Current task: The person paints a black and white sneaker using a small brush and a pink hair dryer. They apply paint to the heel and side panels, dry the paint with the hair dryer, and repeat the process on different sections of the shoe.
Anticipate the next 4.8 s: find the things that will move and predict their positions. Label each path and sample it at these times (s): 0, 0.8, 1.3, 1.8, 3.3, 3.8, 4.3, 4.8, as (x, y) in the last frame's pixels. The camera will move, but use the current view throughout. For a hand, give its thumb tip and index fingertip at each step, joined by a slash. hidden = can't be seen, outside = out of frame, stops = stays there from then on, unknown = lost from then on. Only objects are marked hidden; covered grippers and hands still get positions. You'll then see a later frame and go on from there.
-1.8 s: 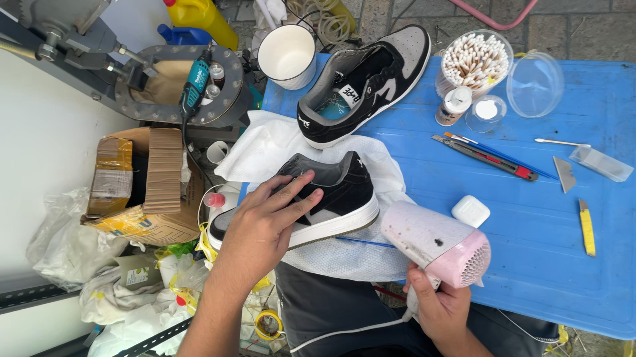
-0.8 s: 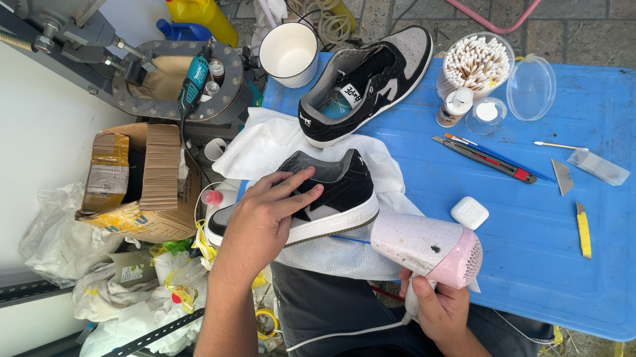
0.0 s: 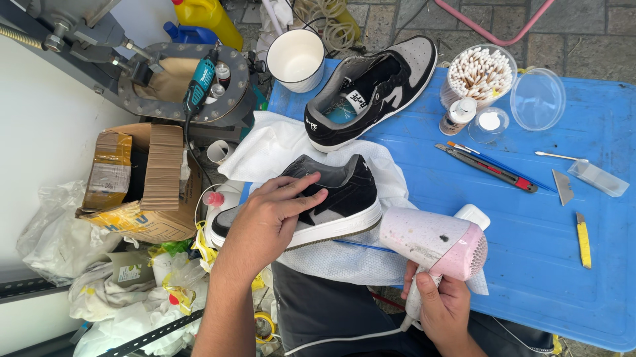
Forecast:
pink and white hair dryer: (433, 248) (443, 244) (444, 242) (443, 243) (432, 244) (433, 257) (490, 245) (577, 245)
black, grey and white sneaker: (300, 209) (300, 203) (301, 203) (300, 204) (298, 204) (297, 203) (320, 196) (337, 192)
left hand: (295, 215)/(328, 192) (286, 209)/(324, 184) (286, 207)/(326, 183) (285, 212)/(323, 186) (311, 255)/(327, 178) (304, 237)/(328, 168) (326, 221)/(363, 179) (342, 230)/(381, 176)
right hand: (423, 276)/(413, 258) (436, 270)/(420, 255) (438, 270)/(423, 253) (439, 269)/(422, 253) (418, 276)/(428, 252) (428, 301)/(431, 263) (460, 289)/(473, 231) (522, 279)/(568, 264)

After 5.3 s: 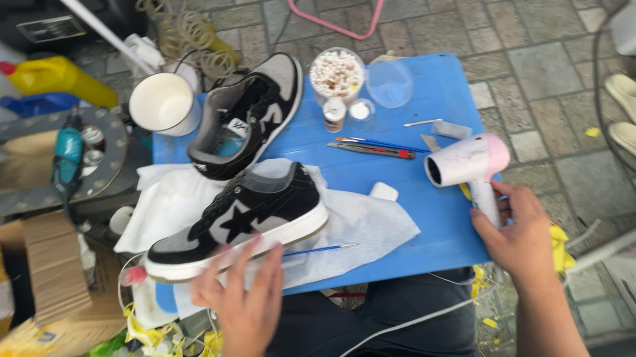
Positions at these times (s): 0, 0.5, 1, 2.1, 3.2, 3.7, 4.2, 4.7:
black, grey and white sneaker: (243, 223) (243, 223) (243, 223) (243, 223) (246, 249) (241, 251) (239, 247) (241, 243)
thin blue paintbrush: (318, 250) (318, 250) (318, 250) (399, 253) (367, 226) (376, 226) (379, 229) (385, 223)
left hand: (277, 261)/(276, 245) (306, 267)/(308, 246) (299, 282)/(301, 264) (304, 317)/(296, 312) (254, 289)/(270, 225) (268, 299)/(260, 226) (317, 240)/(287, 214) (305, 227)/(305, 212)
right hand: (475, 211)/(496, 183) (455, 243)/(470, 242) (373, 282)/(372, 281) (384, 236)/(368, 225) (348, 215)/(340, 214) (356, 211)/(345, 213) (358, 216)/(342, 213) (363, 218)/(363, 207)

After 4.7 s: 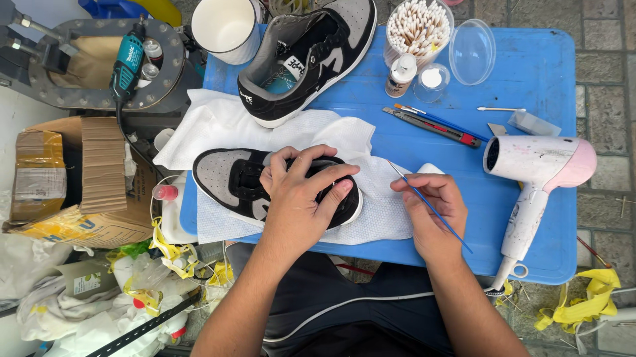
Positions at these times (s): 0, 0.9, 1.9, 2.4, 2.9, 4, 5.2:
thin blue paintbrush: (430, 206) (465, 178) (500, 79) (504, 83) (546, 103) (440, 227) (434, 227)
left hand: (351, 187)/(354, 173) (375, 193)/(365, 164) (379, 210)/(363, 170) (390, 209)/(363, 175) (369, 216)/(350, 161) (363, 200)/(352, 158) (367, 199)/(356, 158)
right hand: (409, 195)/(413, 184) (436, 173)/(435, 168) (477, 77)/(470, 82) (481, 77)/(475, 81) (519, 93)/(509, 88) (398, 227)/(402, 219) (389, 221)/(394, 211)

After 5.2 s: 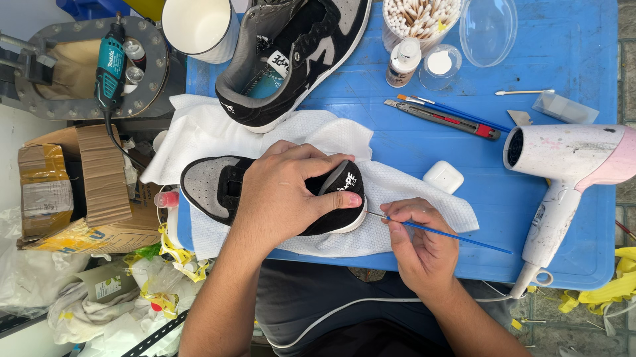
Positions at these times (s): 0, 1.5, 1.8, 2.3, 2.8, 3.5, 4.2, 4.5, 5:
black, grey and white sneaker: (274, 193) (276, 193) (275, 192) (275, 193) (275, 193) (275, 194) (267, 206) (259, 215) (243, 215)
thin blue paintbrush: (440, 232) (438, 237) (436, 237) (442, 232) (445, 229) (440, 231) (483, 205) (514, 157) (493, 97)
left hand: (362, 208)/(348, 160) (363, 208)/(347, 161) (363, 208)/(347, 160) (363, 209)/(347, 161) (363, 210)/(346, 162) (363, 212)/(346, 162) (373, 235)/(335, 195) (360, 222)/(334, 191) (355, 223)/(336, 183)
right hand: (391, 223)/(395, 214) (389, 224)/(395, 216) (388, 229)/(392, 220) (394, 224)/(398, 214) (397, 223)/(400, 213) (392, 225)/(396, 216) (447, 196)/(447, 187) (472, 139)/(472, 126) (460, 85)/(458, 79)

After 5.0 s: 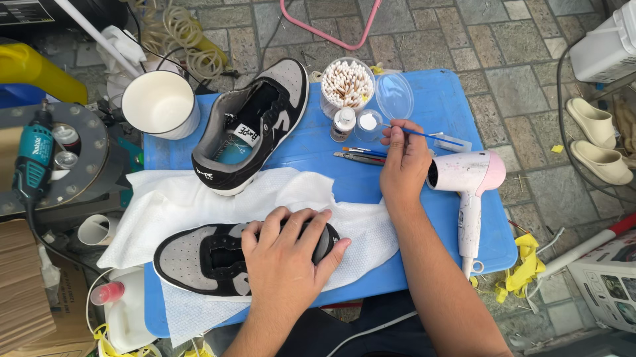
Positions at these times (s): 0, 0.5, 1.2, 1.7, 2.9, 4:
black, grey and white sneaker: (245, 260) (252, 257) (259, 249) (256, 258) (238, 264) (244, 263)
thin blue paintbrush: (420, 134) (418, 132) (453, 240) (412, 225) (408, 217) (409, 145)
left hand: (348, 244)/(324, 214) (347, 244)/(332, 223) (344, 260)/(337, 239) (343, 237)/(288, 212) (329, 266)/(290, 230) (335, 282)/(312, 226)
right hand: (397, 128)/(393, 124) (395, 129)/(392, 125) (415, 231)/(410, 223) (388, 230)/(381, 228) (386, 218)/(380, 213) (397, 137)/(390, 126)

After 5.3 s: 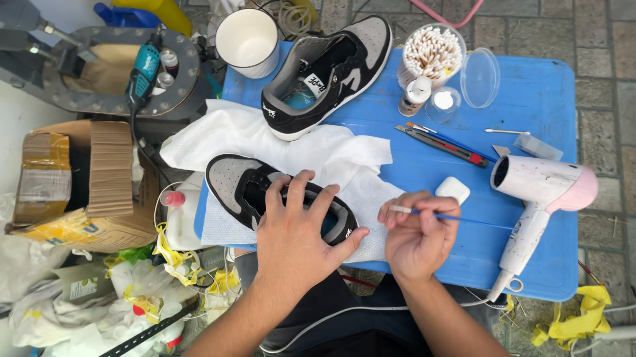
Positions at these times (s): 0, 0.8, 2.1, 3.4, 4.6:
thin blue paintbrush: (449, 217) (422, 233) (410, 232) (421, 264) (408, 272)
left hand: (364, 233)/(330, 188) (348, 228)/(320, 184) stops
right hand: (430, 215)/(425, 210) (389, 237)/(383, 233) (376, 238)/(369, 235) (379, 251)/(382, 246) (369, 258)/(371, 254)

